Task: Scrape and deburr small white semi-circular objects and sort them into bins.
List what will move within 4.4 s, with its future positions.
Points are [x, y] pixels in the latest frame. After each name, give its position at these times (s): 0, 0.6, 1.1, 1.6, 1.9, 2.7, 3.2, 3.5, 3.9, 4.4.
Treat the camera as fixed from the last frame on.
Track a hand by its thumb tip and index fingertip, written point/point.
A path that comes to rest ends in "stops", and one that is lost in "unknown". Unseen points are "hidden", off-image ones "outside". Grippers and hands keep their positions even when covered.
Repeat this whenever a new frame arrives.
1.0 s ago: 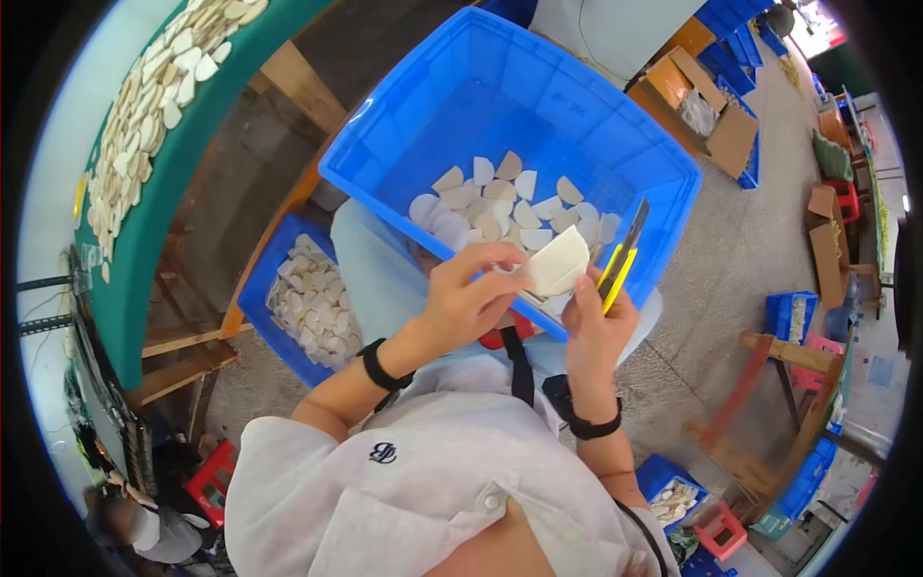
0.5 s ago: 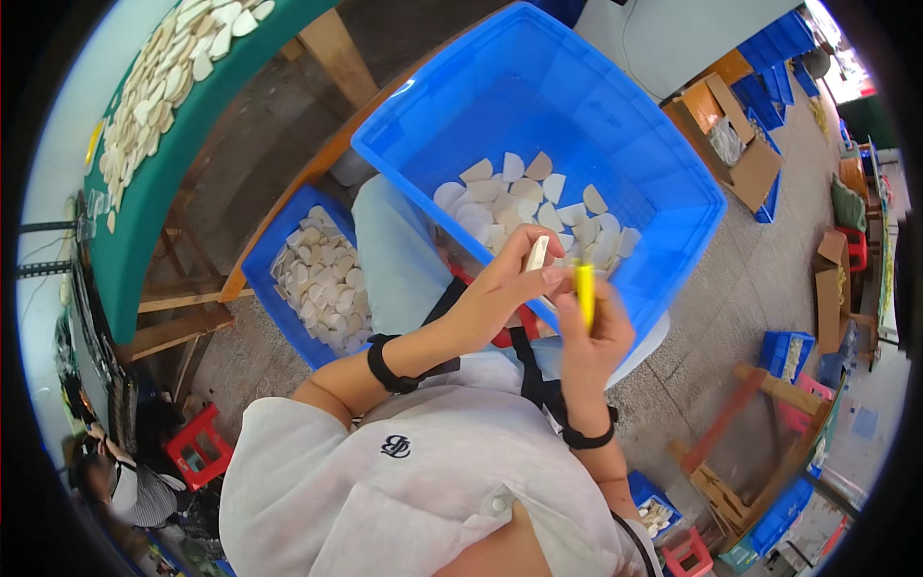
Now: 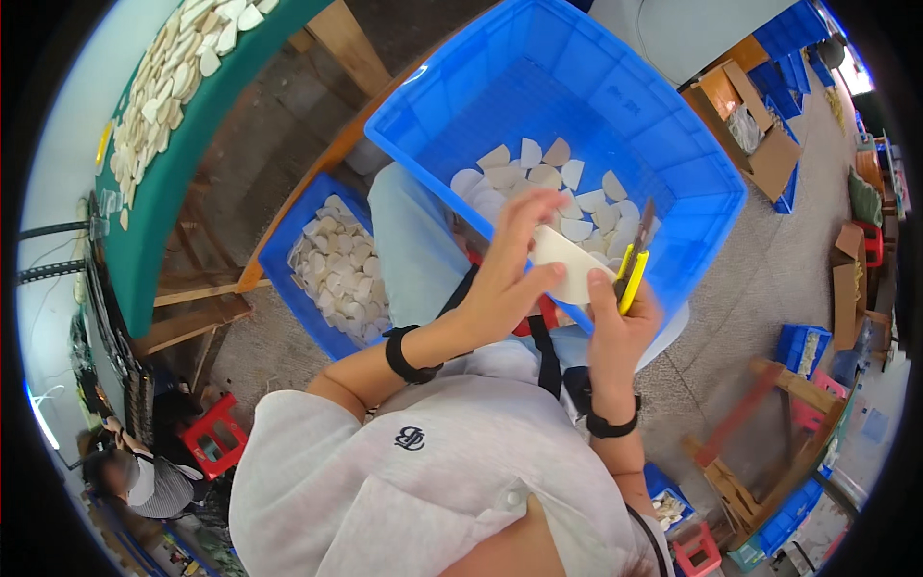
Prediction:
yellow utility knife: [633, 270] [604, 287] [584, 302] [585, 305] [583, 310] [598, 295] [616, 298] [596, 300] [622, 288] [631, 276]
white semi-circular piece: [568, 267] [539, 246] [535, 254] [528, 269] [529, 272] [519, 275] [502, 258] [505, 257] [477, 239] [201, 46]
left hand: [559, 268]/[569, 218] [550, 276]/[564, 250] [556, 267]/[553, 255] [559, 273]/[548, 260] [558, 278]/[546, 265] [554, 278]/[535, 271] [502, 197]/[509, 258] [484, 188]/[516, 256] [477, 185]/[486, 238] [177, 62]/[203, 45]
right hand: [588, 276]/[591, 283] [598, 308]/[620, 271] [583, 328]/[604, 290] [582, 331]/[605, 294] [586, 336]/[604, 300] [594, 321]/[620, 287] [609, 316]/[632, 283] [593, 323]/[616, 286] [618, 308]/[631, 276] [631, 294]/[641, 271]

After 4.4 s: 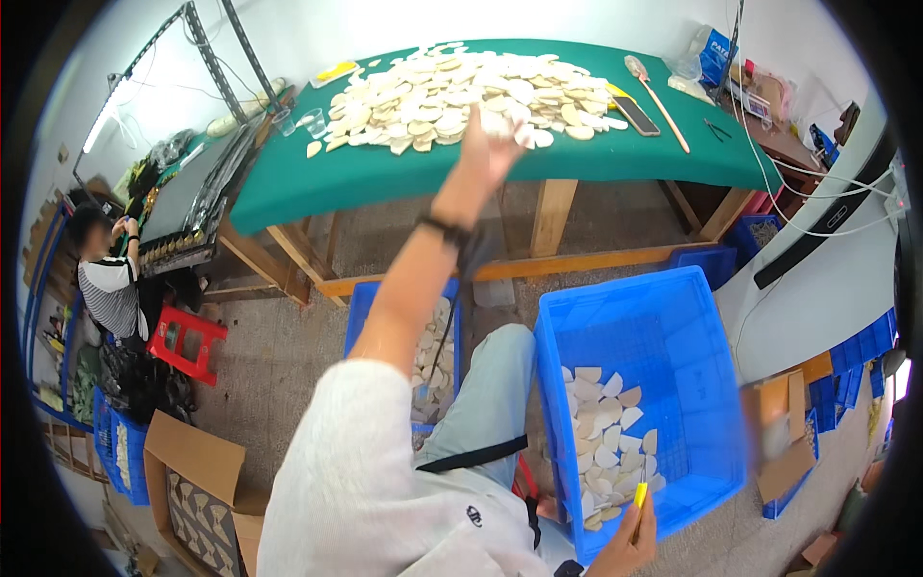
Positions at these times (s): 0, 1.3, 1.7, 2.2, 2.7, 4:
yellow utility knife: [640, 495] [655, 576] [661, 561] [654, 512] [626, 509] [622, 503]
beige semi-circular piece: hidden hidden [655, 523] [637, 490] [625, 464] [609, 458]
left hand: [475, 115]/[496, 124] [581, 466]/[585, 462] [643, 528]/[649, 513] [619, 514]/[645, 495] [634, 485]/[634, 471] [628, 474]/[615, 465]
right hand: [634, 505]/[648, 495] outside [647, 552]/[652, 551] [637, 521]/[643, 513] [614, 523]/[643, 508] [609, 518]/[640, 501]

